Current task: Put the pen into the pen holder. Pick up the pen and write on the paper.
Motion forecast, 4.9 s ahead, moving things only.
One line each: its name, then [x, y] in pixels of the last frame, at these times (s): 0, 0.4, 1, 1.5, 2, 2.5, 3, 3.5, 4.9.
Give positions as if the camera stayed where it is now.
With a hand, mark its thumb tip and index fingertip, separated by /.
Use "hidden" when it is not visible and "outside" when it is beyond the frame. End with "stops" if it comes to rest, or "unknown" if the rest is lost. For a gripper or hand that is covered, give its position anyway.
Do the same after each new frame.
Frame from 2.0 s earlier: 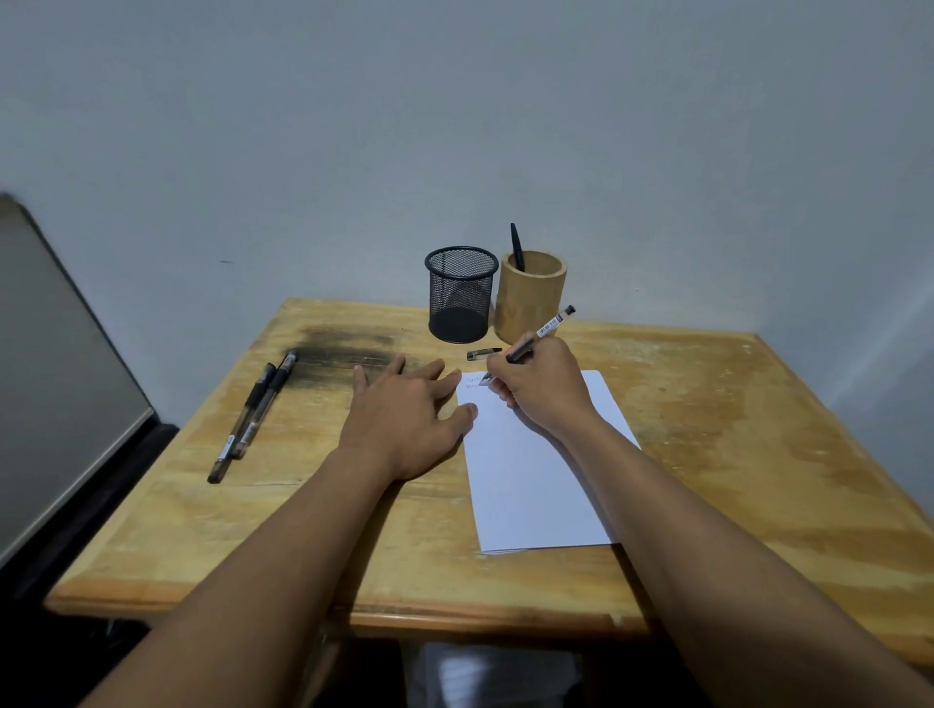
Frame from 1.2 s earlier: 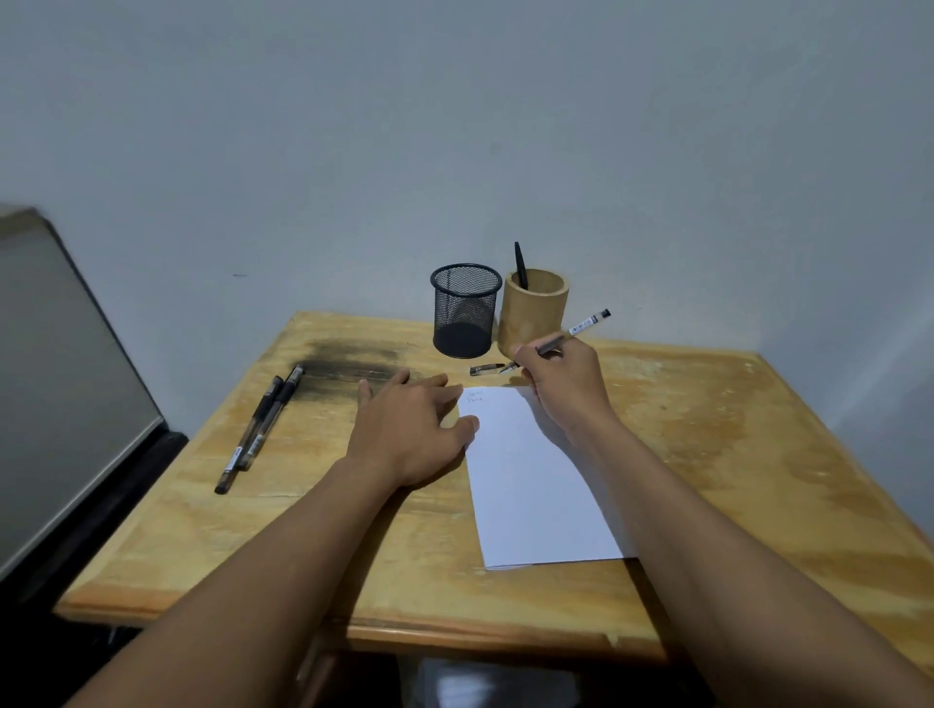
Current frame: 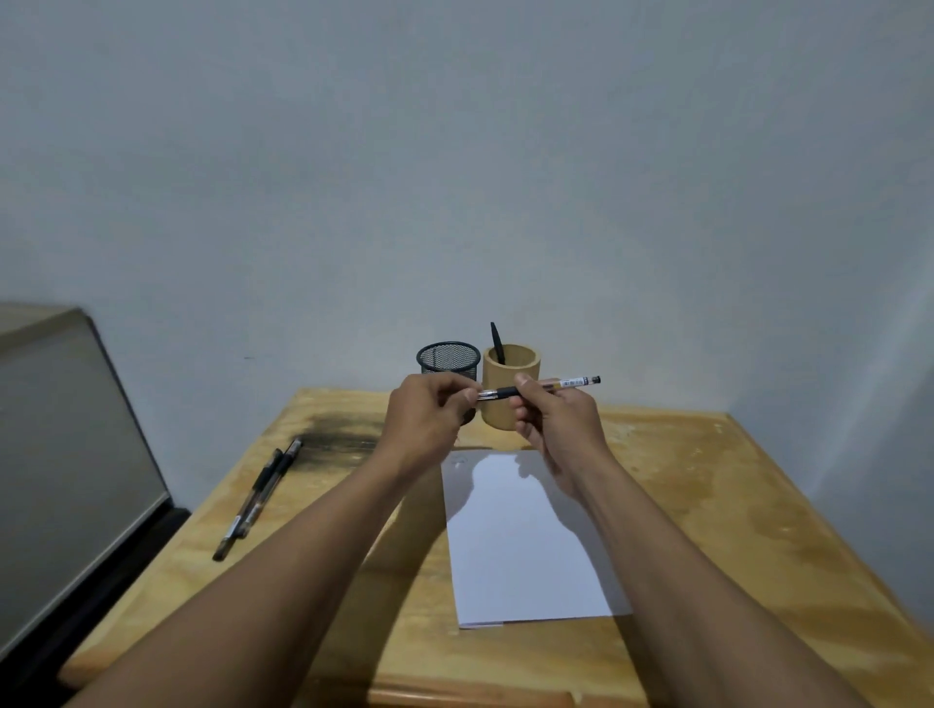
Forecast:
black gel pen with white label: [537, 387] [538, 383] [502, 330] [451, 322] [453, 359] stops
clear gel pen with black grip: [269, 488] [269, 488] [269, 488] [269, 488] [269, 488] [269, 488] [269, 488] [286, 477] [509, 354]
clear pen cap with black clip: [485, 394] [484, 385] [499, 306] [458, 295] [461, 315] [463, 333] stops
clear pen cap with black clip: [293, 447] [293, 447] [293, 447] [293, 447] [293, 447] hidden hidden hidden [454, 371]
left hand: [471, 388]/[483, 393] [472, 372]/[481, 384] [405, 357]/[404, 336] [463, 397]/[430, 367] [459, 398]/[429, 367] [334, 429]/[335, 403] [279, 490]/[275, 490] [277, 487]/[274, 497] [450, 379]/[456, 364]
right hand: [515, 376]/[511, 392] [520, 364]/[509, 400] [497, 332]/[502, 336] [447, 314]/[455, 329] [445, 333]/[445, 338] [393, 349]/[390, 351] [306, 460]/[278, 463] [306, 466]/[286, 472] [474, 361]/[479, 365]

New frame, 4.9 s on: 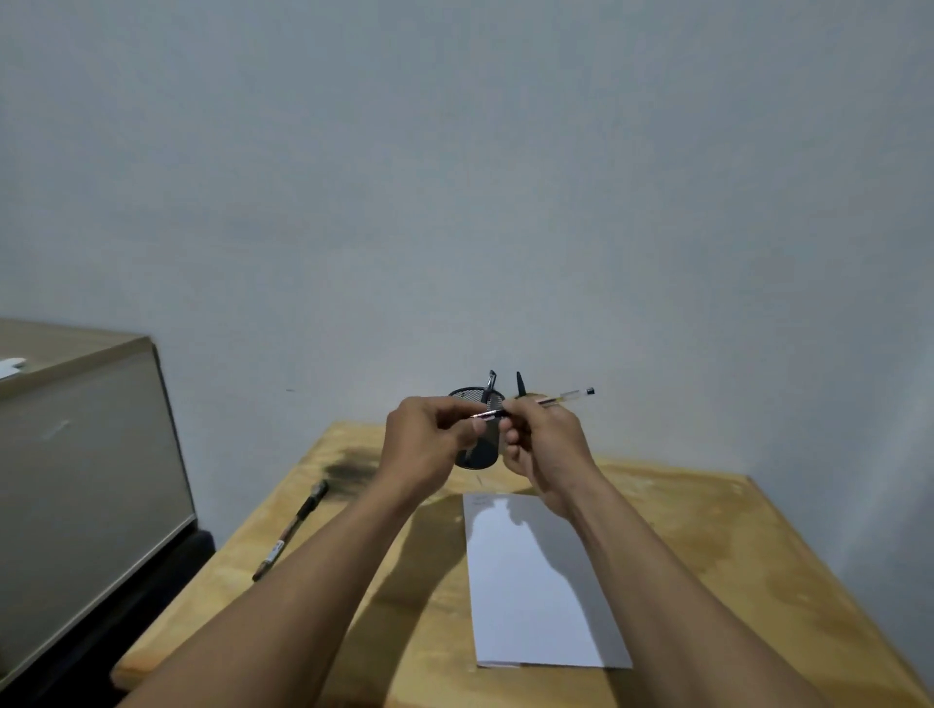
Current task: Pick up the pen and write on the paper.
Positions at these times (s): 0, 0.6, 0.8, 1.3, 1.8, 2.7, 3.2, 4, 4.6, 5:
clear gel pen with black grip: [537, 404] [541, 417] [545, 421] [548, 419] [548, 472] [511, 476] [510, 479] [515, 477] [520, 476] [523, 474]
clear pen cap with black clip: [483, 416] [491, 426] [495, 428] [483, 427] [478, 481] [464, 486] stops
left hand: [480, 423]/[487, 410] [477, 425]/[486, 442] [483, 427]/[489, 443] [473, 419]/[477, 435] [471, 481]/[474, 480] [475, 526]/[469, 499] stops
right hand: [502, 408]/[507, 412] [507, 416]/[513, 423] [515, 420]/[515, 427] [529, 416]/[529, 421] [520, 472]/[506, 484] [488, 484]/[492, 505] [491, 489]/[494, 509] [492, 489]/[498, 500] [496, 488]/[504, 500] [499, 485]/[505, 495]

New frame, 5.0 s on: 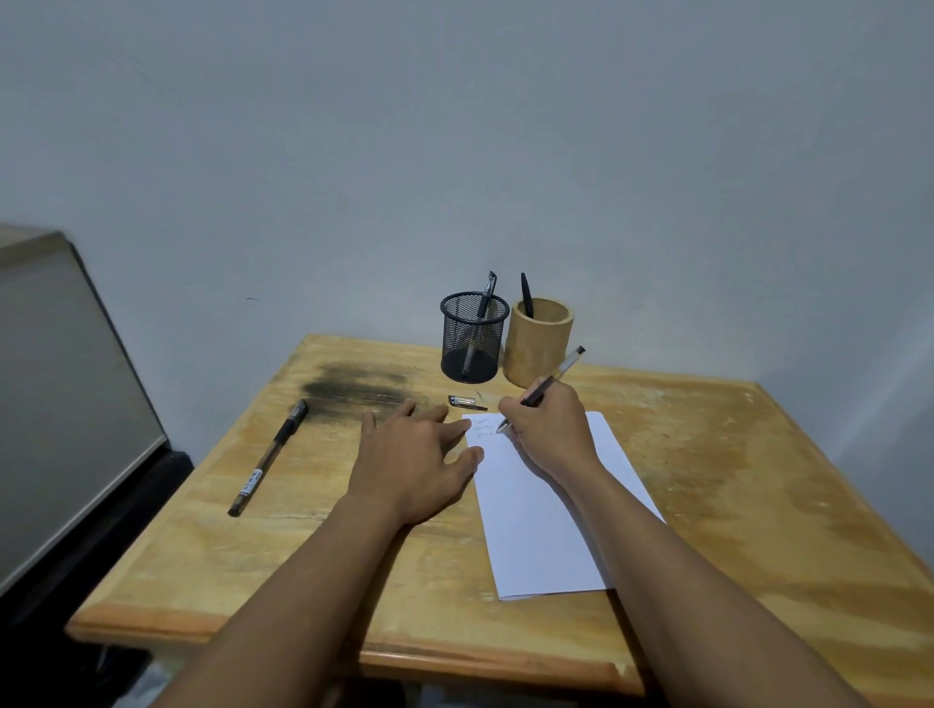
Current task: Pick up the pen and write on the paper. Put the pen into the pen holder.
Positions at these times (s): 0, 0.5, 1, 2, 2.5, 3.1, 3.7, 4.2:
clear gel pen with black grip: [541, 388] [570, 368] [581, 360] [608, 349] [587, 335] [539, 227] [502, 309] [516, 311]
clear pen cap with black clip: [467, 403] [464, 399] [480, 375] [516, 360] [524, 337] [540, 200] [505, 301] [517, 293]
left hand: [479, 445]/[470, 416] [461, 387]/[462, 381] [471, 377]/[477, 376] [498, 361]/[510, 365] [511, 324]/[517, 329] [497, 357]/[454, 314] [488, 352]/[451, 313] [331, 389]/[328, 370]
right hand: [505, 400]/[511, 410] [528, 374]/[525, 387] [527, 362]/[526, 367] [531, 340]/[532, 352] [529, 347]/[523, 327] [527, 222]/[524, 224] [508, 278]/[518, 255] [392, 352]/[385, 345]

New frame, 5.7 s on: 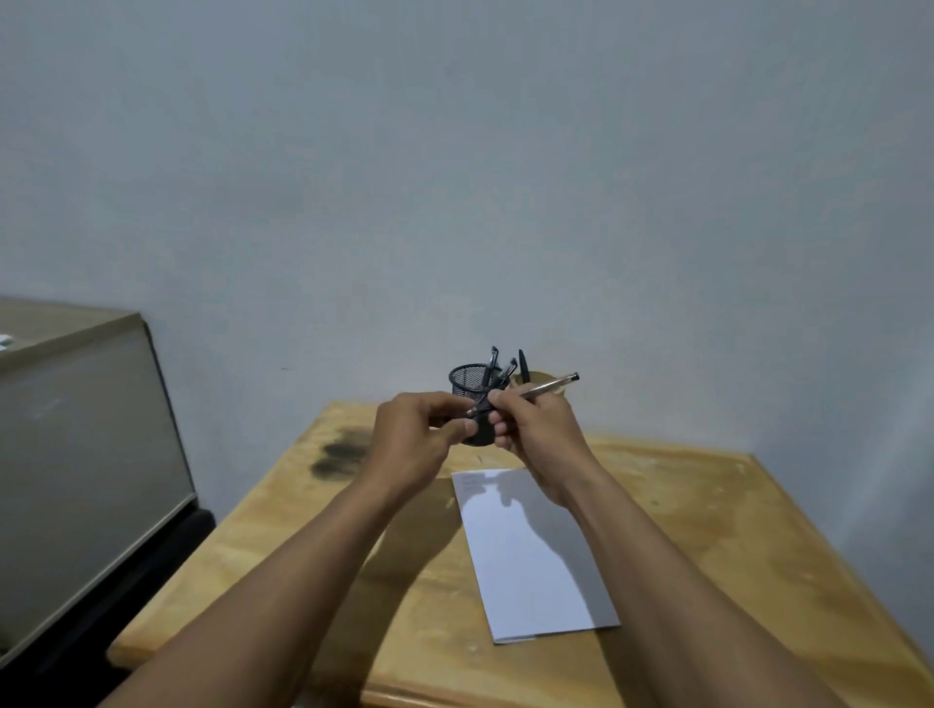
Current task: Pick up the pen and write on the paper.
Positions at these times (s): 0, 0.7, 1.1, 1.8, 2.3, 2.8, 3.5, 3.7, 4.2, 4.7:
dark gel pen with label: [524, 394] [542, 397] [538, 399] [540, 451] [538, 450] [518, 455] [512, 462] [513, 461] [516, 461] [530, 452]
clear pen cap with black clip: [476, 412] [491, 404] [485, 411] [463, 454] [467, 460] stops
folded white paper: [533, 550] [533, 550] [533, 550] [533, 550] [547, 552] [538, 566] stops
left hand: [471, 424]/[473, 407] [485, 398]/[486, 422] [478, 403]/[481, 431] [458, 452]/[459, 444] [478, 496]/[471, 470] [470, 514]/[466, 477] stops
right hand: [492, 396]/[491, 407] [501, 392]/[501, 399] [494, 397]/[491, 411] [510, 451]/[498, 455] [510, 452]/[504, 472] [488, 467]/[494, 485] [486, 475]/[491, 488] [486, 471]/[490, 484] [488, 474]/[491, 485] [501, 467]/[506, 483]

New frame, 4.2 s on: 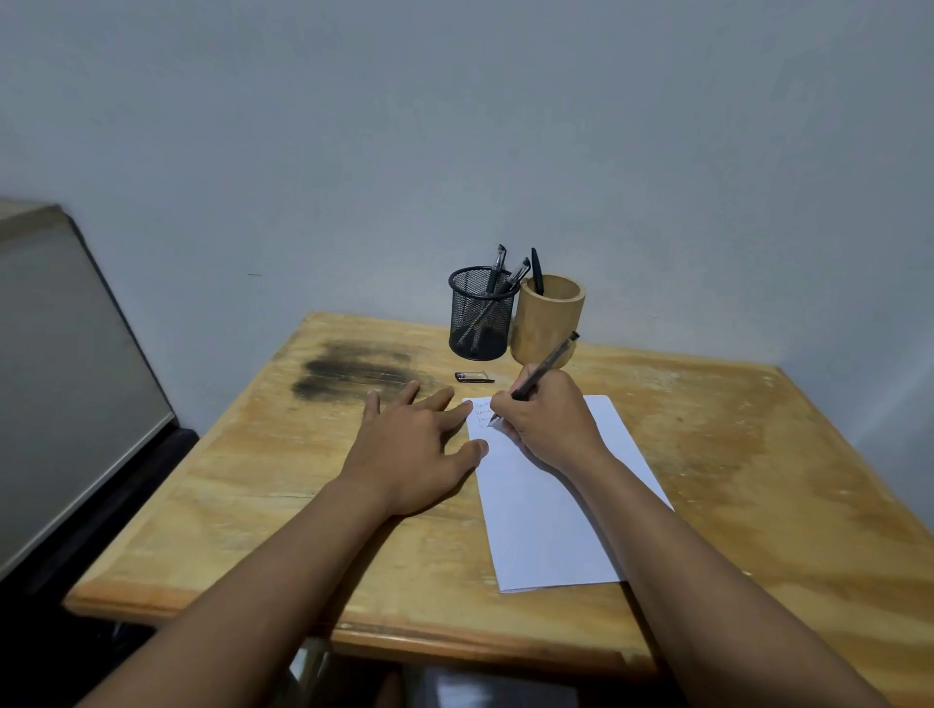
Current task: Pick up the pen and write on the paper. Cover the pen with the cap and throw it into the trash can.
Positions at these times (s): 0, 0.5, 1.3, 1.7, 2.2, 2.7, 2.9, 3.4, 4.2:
dark gel pen with label: [534, 378] [552, 368] [543, 381] [549, 380] [537, 381] [545, 382] [547, 380] [584, 367] [598, 345]
clear pen cap with black clip: [474, 377] [474, 377] [474, 377] [474, 377] [474, 377] [474, 377] [474, 377] [482, 381] [534, 357]
left hand: [483, 439]/[473, 397] [484, 439]/[471, 396] [483, 441]/[471, 397] [484, 440]/[472, 396] [484, 440]/[472, 397] [485, 440]/[473, 397] [485, 443]/[472, 402] [471, 373]/[466, 375] [519, 369]/[524, 354]
right hand: [499, 393]/[503, 405] [515, 384]/[521, 403] [507, 393]/[511, 410] [514, 394]/[521, 411] [500, 393]/[510, 407] [511, 392]/[518, 408] [513, 394]/[520, 411] [554, 368]/[552, 382] [555, 339]/[555, 348]

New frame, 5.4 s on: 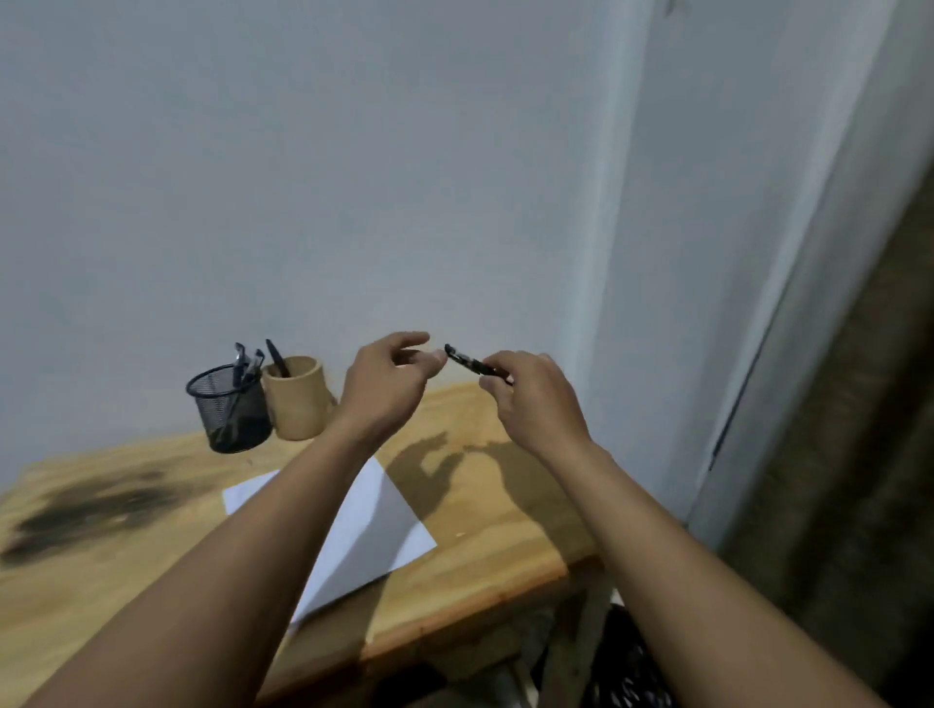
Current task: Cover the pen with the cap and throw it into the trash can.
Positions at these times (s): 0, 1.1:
dark gel pen with label: [490, 371] [658, 629]
clear pen cap with black clip: [457, 355] [657, 608]
left hand: [440, 351]/[434, 340] [628, 507]/[595, 464]
right hand: [488, 373]/[481, 370] [661, 624]/[656, 626]

